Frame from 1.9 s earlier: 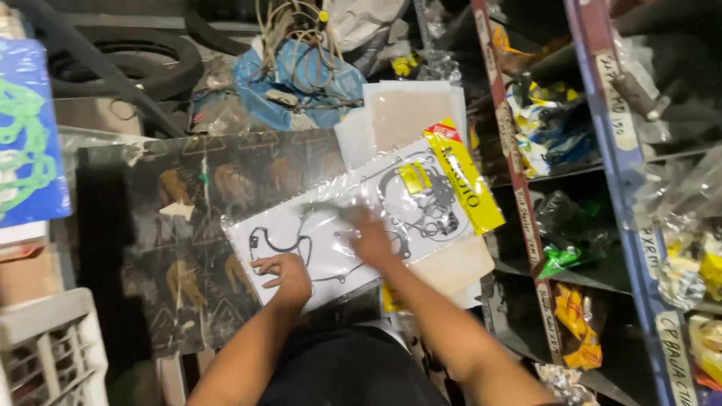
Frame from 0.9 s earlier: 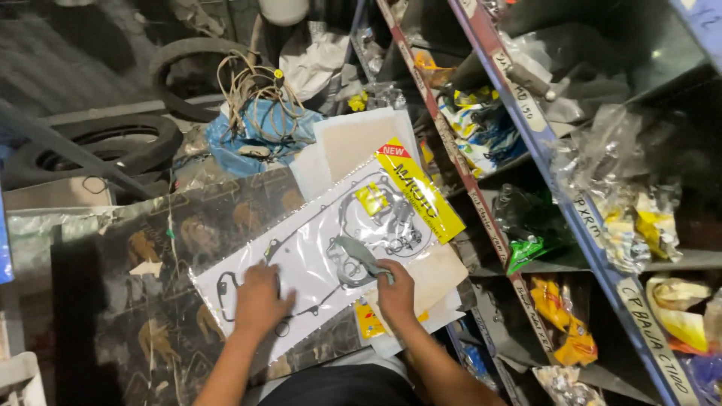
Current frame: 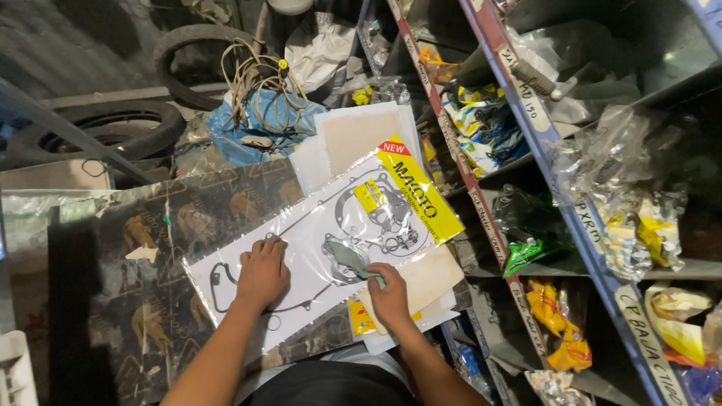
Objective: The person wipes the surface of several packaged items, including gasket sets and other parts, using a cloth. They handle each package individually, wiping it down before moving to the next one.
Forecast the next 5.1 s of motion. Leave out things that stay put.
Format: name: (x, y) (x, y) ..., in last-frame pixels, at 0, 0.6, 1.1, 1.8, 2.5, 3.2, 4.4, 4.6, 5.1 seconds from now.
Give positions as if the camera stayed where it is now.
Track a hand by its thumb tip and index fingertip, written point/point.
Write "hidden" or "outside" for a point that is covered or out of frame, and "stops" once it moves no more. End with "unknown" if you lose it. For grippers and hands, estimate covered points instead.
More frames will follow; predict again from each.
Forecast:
white Makoto gasket pack with yellow header: (324, 248) (312, 243) (303, 226) (265, 183) (73, 242) outside outside outside outside
grey-green wiping cloth: (350, 258) (320, 293) (310, 272) (304, 247) (313, 277) (218, 310) (133, 202) (80, 145) outside
left hand: (281, 264)/(285, 246) (257, 225)/(256, 224) (245, 217)/(246, 217) (150, 253)/(155, 249) (36, 353)/(55, 321) outside outside outside outside
right hand: (371, 281)/(363, 271) (335, 313)/(330, 322) (327, 282)/(321, 281) (328, 248)/(322, 248) (308, 235)/(312, 257) (201, 324)/(202, 321) (56, 219)/(89, 192) (10, 186)/(42, 166) outside

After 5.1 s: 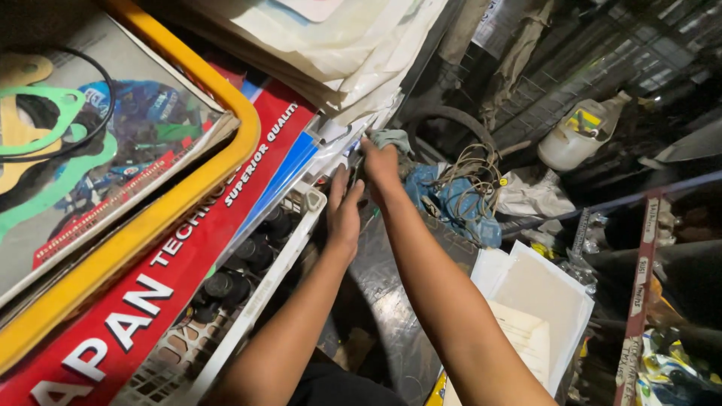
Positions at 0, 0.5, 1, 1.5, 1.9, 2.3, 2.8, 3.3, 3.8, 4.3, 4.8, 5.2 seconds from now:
white Makoto gasket pack with yellow header: (338, 144) (329, 143) (349, 144) (345, 148) (364, 147) stops
grey-green wiping cloth: (389, 141) (378, 145) (395, 140) (386, 167) (396, 306) (522, 404) outside outside outside (442, 371) outside (468, 349)
green OKK gasket pack with cream back marked 9350: (521, 344) (521, 344) (521, 344) (521, 344) (521, 344) (566, 397) outside outside outside outside outside outside
left hand: (359, 181)/(340, 164) (353, 181)/(334, 169) (336, 185)/(345, 190) (329, 189)/(339, 193) (338, 168)/(349, 161) (385, 208)/(384, 196) (463, 380)/(449, 369) (482, 352)/(475, 322) (471, 337)/(478, 315) (414, 378)/(441, 341) (406, 380)/(437, 341) (425, 361)/(441, 340)
right hand: (358, 134)/(367, 142) (339, 143)/(359, 153) (365, 149)/(375, 160) (368, 157)/(372, 174) (394, 285)/(385, 292) (511, 395)/(507, 388) outside outside outside (424, 370)/(449, 358) (522, 403)/outside (437, 363)/(456, 341)

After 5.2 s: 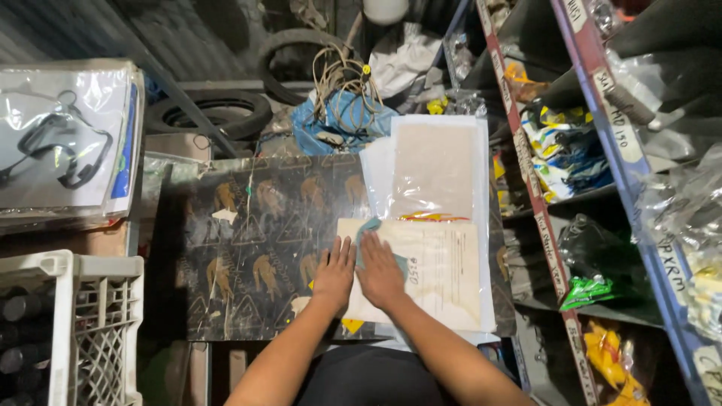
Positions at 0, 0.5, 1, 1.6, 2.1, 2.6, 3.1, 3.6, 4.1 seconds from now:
grey-green wiping cloth: (375, 237) (449, 210) (431, 224) (435, 253) (398, 257) (484, 247) (354, 307) (441, 237) (413, 238)
green OKK gasket pack with cream back marked 9350: (410, 273) (433, 281) (427, 290) (387, 293) (377, 323) (375, 326) (311, 325) (328, 300) (347, 298)
left hand: (348, 273)/(353, 245) (349, 273)/(362, 244) (339, 284)/(353, 251) (336, 320)/(336, 288) (348, 312)/(339, 281) (344, 314)/(343, 286) (331, 318)/(335, 284) (315, 320)/(324, 284) (324, 312)/(320, 285)
right hand: (355, 268)/(362, 238) (430, 234)/(441, 211) (418, 250)/(421, 225) (421, 279)/(433, 255) (388, 289)/(387, 264) (458, 272)/(474, 251) (322, 326)/(322, 297) (421, 266)/(441, 244) (402, 247)/(414, 223)

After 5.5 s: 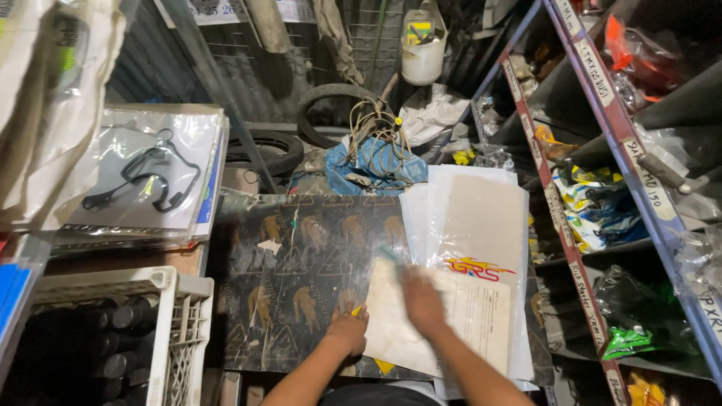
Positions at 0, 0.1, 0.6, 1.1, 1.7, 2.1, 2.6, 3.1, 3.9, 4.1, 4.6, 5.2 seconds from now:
grey-green wiping cloth: (397, 264) (440, 255) (353, 276) (356, 296) (430, 257) (392, 303) (492, 272) (482, 276) (455, 302) (369, 294) (493, 323) (462, 318)
green OKK gasket pack with cream back marked 9350: (434, 321) (432, 323) (435, 319) (437, 318) (460, 300) (449, 316) (425, 326) (421, 324) (413, 321) (417, 318) (417, 319) (399, 297)
left hand: (358, 339)/(364, 316) (357, 338)/(363, 315) (358, 341)/(365, 312) (364, 347)/(357, 311) (372, 343)/(384, 308) (378, 302)/(378, 291) (373, 348)/(383, 301) (356, 345)/(377, 302) (345, 322)/(355, 308) (349, 322)/(362, 306) (360, 332)/(368, 300) (334, 281)/(323, 273)
right hand: (405, 287)/(403, 266) (434, 284)/(439, 260) (365, 307)/(359, 289) (381, 321)/(367, 300) (424, 282)/(433, 254) (397, 334)/(390, 303) (469, 297)/(488, 278) (465, 300)/(483, 281) (432, 318)/(456, 304) (353, 346)/(366, 309) (465, 338)/(482, 325) (485, 301)/(497, 293)

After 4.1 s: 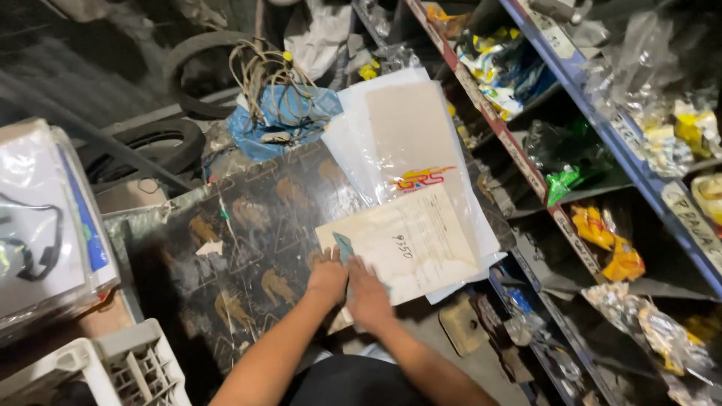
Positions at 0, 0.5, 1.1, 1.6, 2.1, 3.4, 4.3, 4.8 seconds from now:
grey-green wiping cloth: (344, 249) (463, 224) (436, 232) (445, 214) (450, 206) (406, 235) (410, 232) (416, 212)
green OKK gasket pack with cream back marked 9350: (397, 250) (397, 251) (373, 239) (405, 263) (401, 261) (383, 261) (386, 256) (392, 241)
left hand: (337, 283)/(343, 262) (351, 286)/(346, 255) (306, 253)/(291, 250) (358, 287)/(348, 264) (353, 291)/(349, 261) (364, 290)/(355, 265) (373, 262)/(369, 257) (405, 264)/(378, 237)
right hand: (350, 301)/(348, 264) (445, 248)/(455, 230) (450, 208)/(458, 196) (457, 225)/(446, 215) (460, 199)/(453, 193) (378, 270)/(387, 232) (397, 256)/(388, 232) (406, 237)/(396, 214)

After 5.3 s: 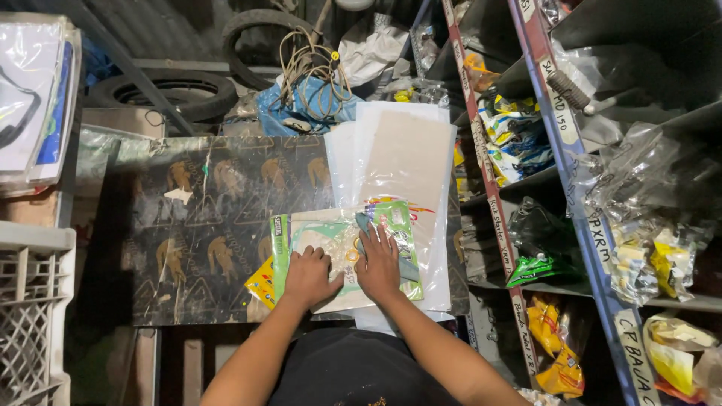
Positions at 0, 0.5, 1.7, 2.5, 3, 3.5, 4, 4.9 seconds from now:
grey-green wiping cloth: (380, 237) (374, 230) (376, 227) (414, 226) (407, 243) (360, 268) (299, 277) (365, 281)
green OKK gasket pack with cream back marked 9350: (346, 256) (347, 256) (341, 249) (335, 245) (335, 248) (344, 256) (341, 251) (341, 251)
left hand: (341, 274)/(325, 267) (312, 259)/(305, 259) (301, 278)/(309, 248) (302, 281)/(292, 238) (299, 282)/(290, 239) (271, 293)/(293, 245) (276, 262)/(287, 251) (275, 268)/(292, 243)
right hand: (361, 258)/(360, 233) (363, 255)/(362, 230) (356, 250)/(363, 227) (384, 232)/(406, 214) (377, 241)/(398, 222) (339, 267)/(357, 237) (273, 296)/(285, 269) (340, 277)/(334, 263)

